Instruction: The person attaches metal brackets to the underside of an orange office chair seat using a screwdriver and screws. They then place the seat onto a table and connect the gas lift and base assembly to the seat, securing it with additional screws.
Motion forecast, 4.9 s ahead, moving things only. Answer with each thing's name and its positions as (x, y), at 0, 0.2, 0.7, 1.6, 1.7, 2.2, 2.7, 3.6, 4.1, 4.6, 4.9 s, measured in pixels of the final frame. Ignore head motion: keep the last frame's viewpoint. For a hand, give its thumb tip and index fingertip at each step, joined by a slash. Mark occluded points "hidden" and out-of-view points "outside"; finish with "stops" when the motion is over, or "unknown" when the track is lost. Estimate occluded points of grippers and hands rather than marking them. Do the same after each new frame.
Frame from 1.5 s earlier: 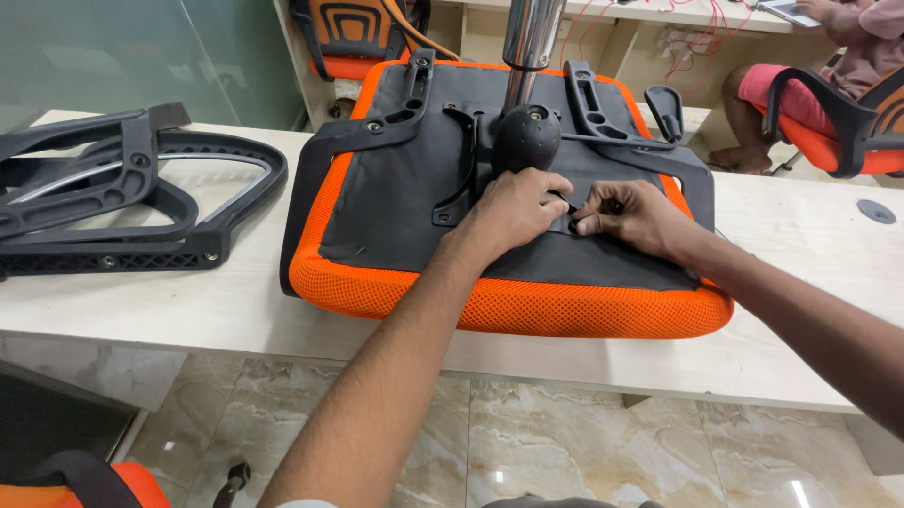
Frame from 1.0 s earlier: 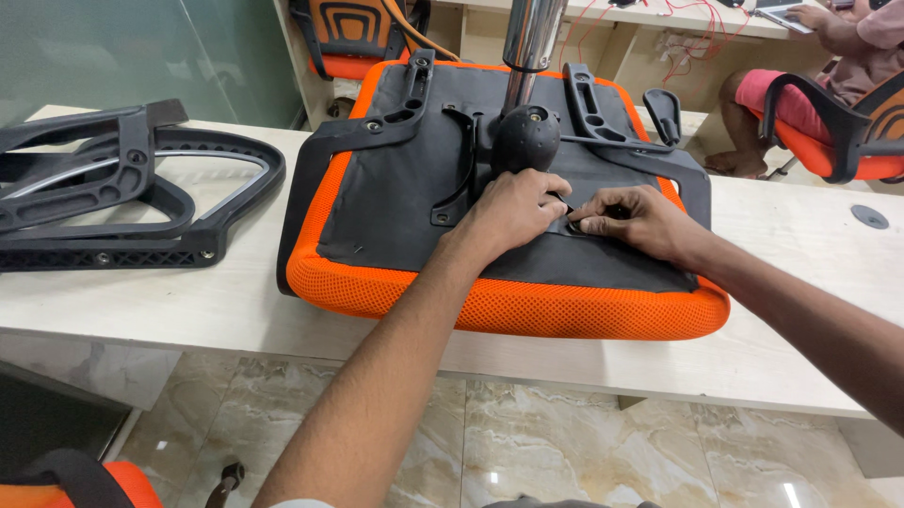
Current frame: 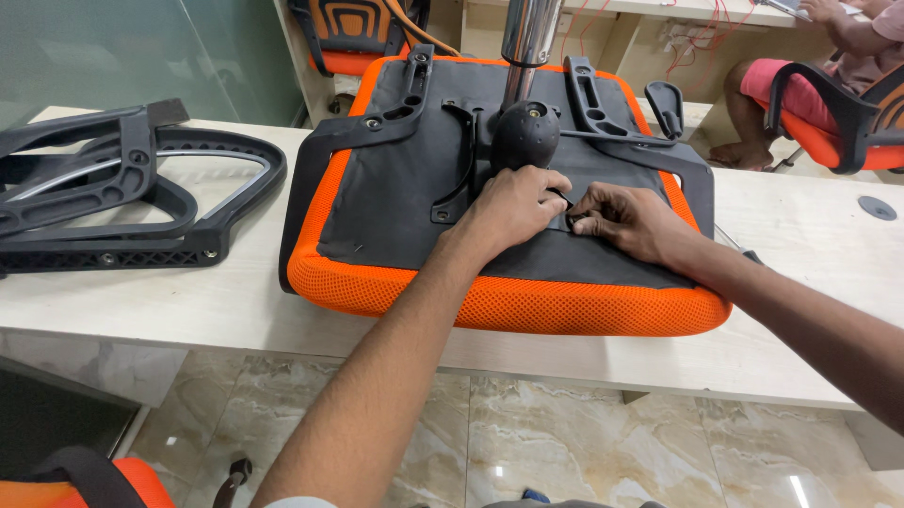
black screw with washer: (572, 222) (576, 223) (576, 221) (541, 219) stops
black screw with washer: hidden hidden hidden hidden hidden (746, 271) (745, 299) (714, 158) (441, 113) (405, 160) (435, 162)
left hand: (562, 205)/(566, 189) (561, 206)/(567, 190) (565, 205)/(566, 187) (745, 240)/(737, 221) (789, 288)/(782, 269) (814, 311)/(804, 302) (798, 311)/(775, 300) (747, 165)/(691, 139) (433, 113)/(412, 84) (377, 173)/(378, 140) (397, 186)/(404, 151)
right hand: (576, 230)/(574, 220) (579, 233)/(573, 223) (578, 229)/(575, 222) (701, 249)/(690, 249) (711, 289)/(699, 282) (765, 299)/(751, 289) (742, 289)/(742, 293) (738, 153)/(710, 138) (453, 100)/(445, 98) (417, 171)/(400, 162) (446, 166)/(430, 161)

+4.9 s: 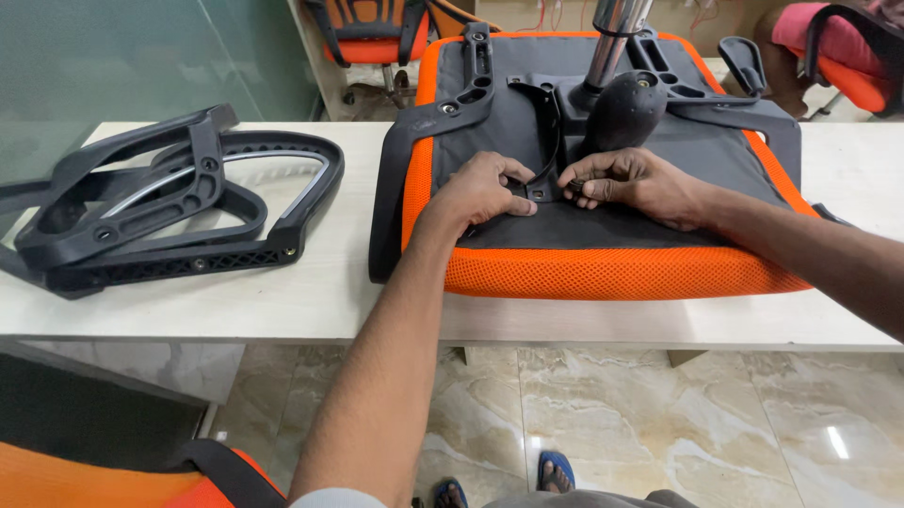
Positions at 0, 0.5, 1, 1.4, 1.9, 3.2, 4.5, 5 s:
black screw with washer: (573, 189) (587, 192) (600, 193) hidden hidden hidden hidden hidden
left hand: (532, 215)/(528, 176) (538, 217)/(537, 178) (545, 217)/(544, 181) (569, 169)/(546, 173) (572, 169)/(557, 180) stops
right hand: (584, 192)/(561, 186) (595, 194)/(572, 190) (609, 197)/(585, 193) (673, 157)/(660, 158) (661, 160)/(658, 143) (659, 155)/(654, 142) stops

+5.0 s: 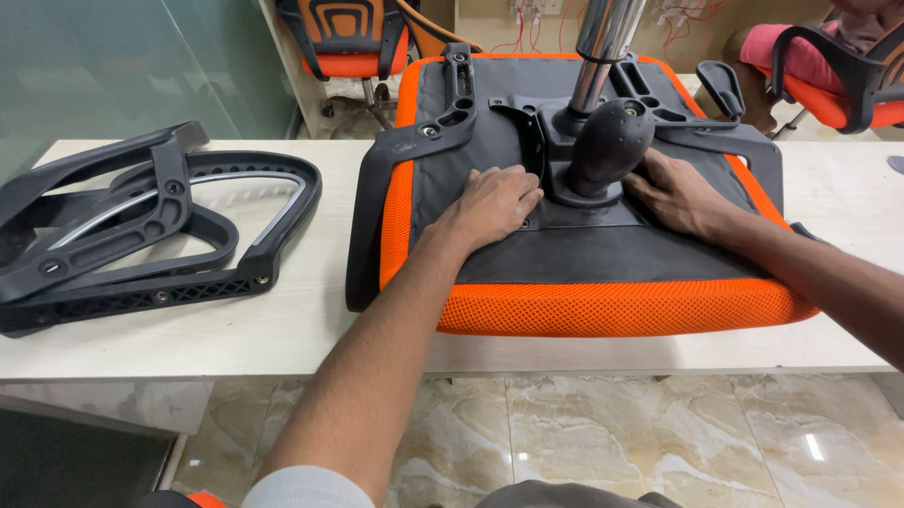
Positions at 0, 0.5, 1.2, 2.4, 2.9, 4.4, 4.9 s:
left hand: (539, 192)/(529, 207) (537, 199)/(516, 202) (524, 197)/(522, 191) (520, 196)/(518, 191) (518, 196)/(516, 188) stops
right hand: (622, 177)/(618, 163) (672, 163)/(646, 158) (552, 210)/(546, 198) (542, 214)/(543, 207) (528, 212)/(550, 205) (529, 217)/(535, 194) (528, 224)/(536, 198)

